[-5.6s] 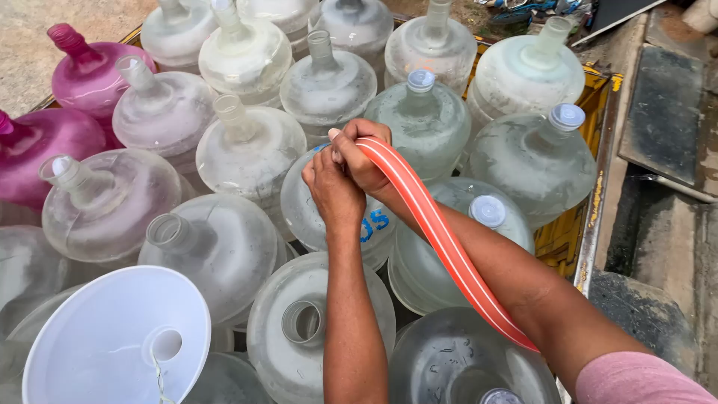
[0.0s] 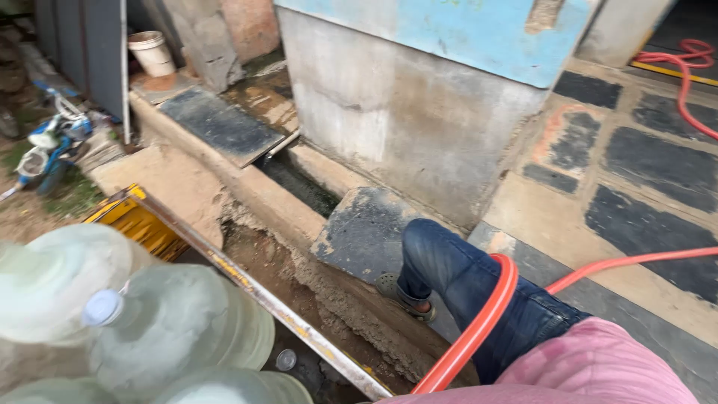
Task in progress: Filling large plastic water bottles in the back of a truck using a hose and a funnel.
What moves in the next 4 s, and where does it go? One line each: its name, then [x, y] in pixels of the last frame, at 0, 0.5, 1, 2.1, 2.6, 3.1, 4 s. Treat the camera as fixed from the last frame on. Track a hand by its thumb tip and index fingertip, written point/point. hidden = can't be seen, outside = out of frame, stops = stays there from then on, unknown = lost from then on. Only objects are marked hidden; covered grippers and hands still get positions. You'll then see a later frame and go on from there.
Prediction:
orange hose with white stripes: [485, 320] outside outside outside outside outside outside
left hand: [132, 385]/[169, 361] outside outside outside outside outside outside

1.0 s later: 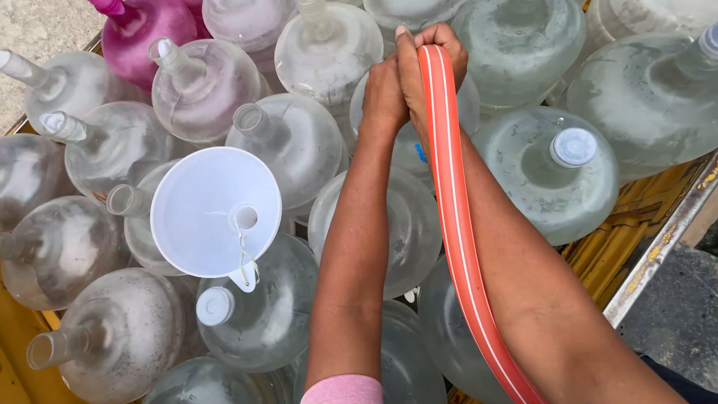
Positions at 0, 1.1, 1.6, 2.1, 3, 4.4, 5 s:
orange hose with white stripes: [458, 230] [482, 190] [484, 174] [482, 170] stops
left hand: [418, 66]/[413, 66] [416, 61]/[410, 30] [414, 40]/[406, 9] [412, 36]/[400, 3] [407, 36]/[399, 8] [410, 38]/[401, 12] [413, 45]/[403, 13]
right hand: [404, 25]/[417, 46] [407, 17]/[423, 30] [406, 2]/[419, 17] unknown

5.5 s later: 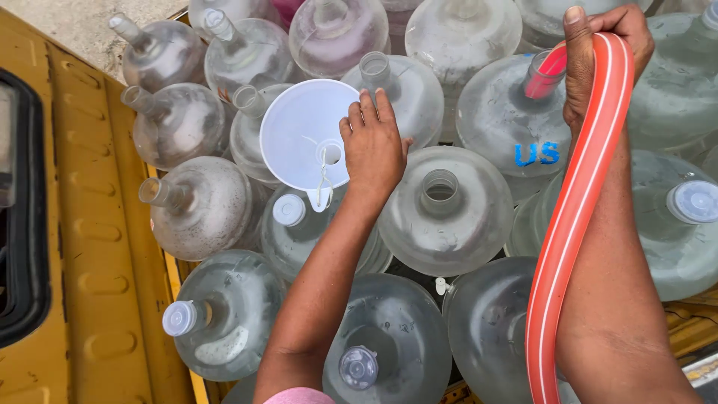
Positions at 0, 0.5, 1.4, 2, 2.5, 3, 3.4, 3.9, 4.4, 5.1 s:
orange hose with white stripes: [578, 191] [562, 182] [545, 207] [536, 203] [571, 208] [616, 184] [622, 170] [619, 172] [616, 175] [618, 180]
white plastic funnel: [309, 135] [148, 133] [198, 218] stops
left hand: [410, 143]/[382, 90] [228, 184]/[210, 173] [522, 90]/[517, 31] [546, 52]/[555, 41] [548, 54]/[556, 39] [544, 54]/[549, 41] [538, 58]/[548, 41] [544, 54]/[548, 44] stops
right hand: [574, 14]/[589, 33] [556, 23]/[565, 41] [543, 17]/[561, 36] [528, 18]/[550, 32] [537, 16]/[551, 32] [553, 18]/[563, 42] [551, 16]/[561, 45] [547, 18]/[559, 45] stops

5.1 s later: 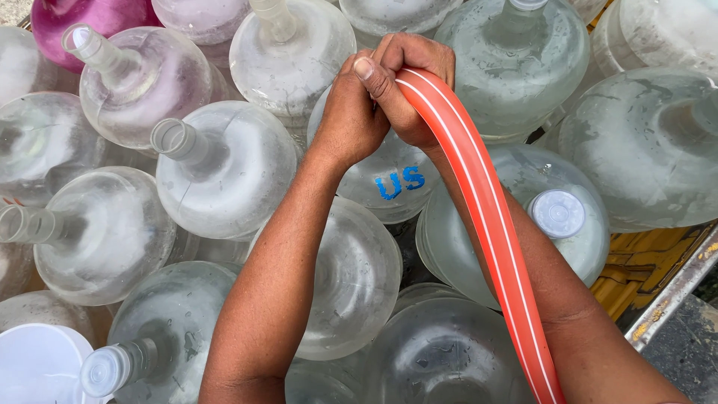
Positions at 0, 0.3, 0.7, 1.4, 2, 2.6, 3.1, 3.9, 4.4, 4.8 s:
orange hose with white stripes: [495, 219] [495, 216] [497, 216] [497, 196] stops
left hand: [386, 88]/[387, 81] [385, 90]/[389, 85] [386, 89]/[390, 81] [393, 93]/[393, 73] [396, 95]/[395, 74] stops

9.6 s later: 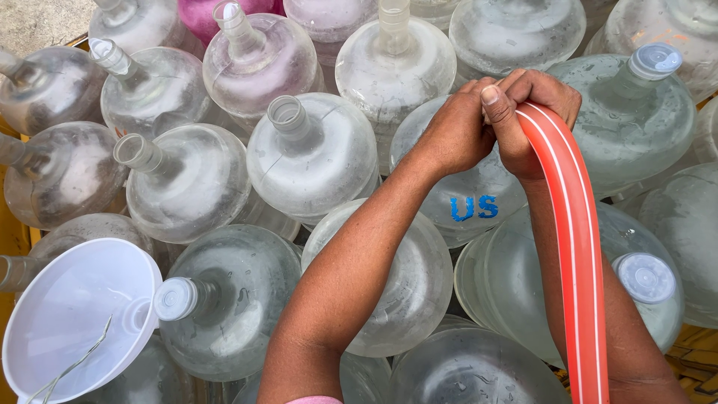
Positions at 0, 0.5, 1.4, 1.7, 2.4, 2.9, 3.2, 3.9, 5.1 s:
orange hose with white stripes: [579, 236] [579, 234] [577, 234] [578, 235] [578, 240] [582, 247] [608, 225] [610, 211] [586, 238]
left hand: [491, 123]/[500, 108] [492, 122]/[502, 108] [493, 121]/[502, 106] [491, 122]/[502, 107] [491, 122]/[500, 108] [493, 120]/[501, 88] [512, 108]/[509, 75] [516, 95]/[506, 59] [496, 128]/[487, 112]
right hand: [485, 88]/[505, 120] [485, 88]/[504, 119] [485, 89]/[503, 119] [485, 88]/[504, 121] [485, 88]/[504, 119] [494, 86]/[512, 115] [539, 61]/[542, 94] [536, 35]/[540, 73] [509, 78]/[516, 104]

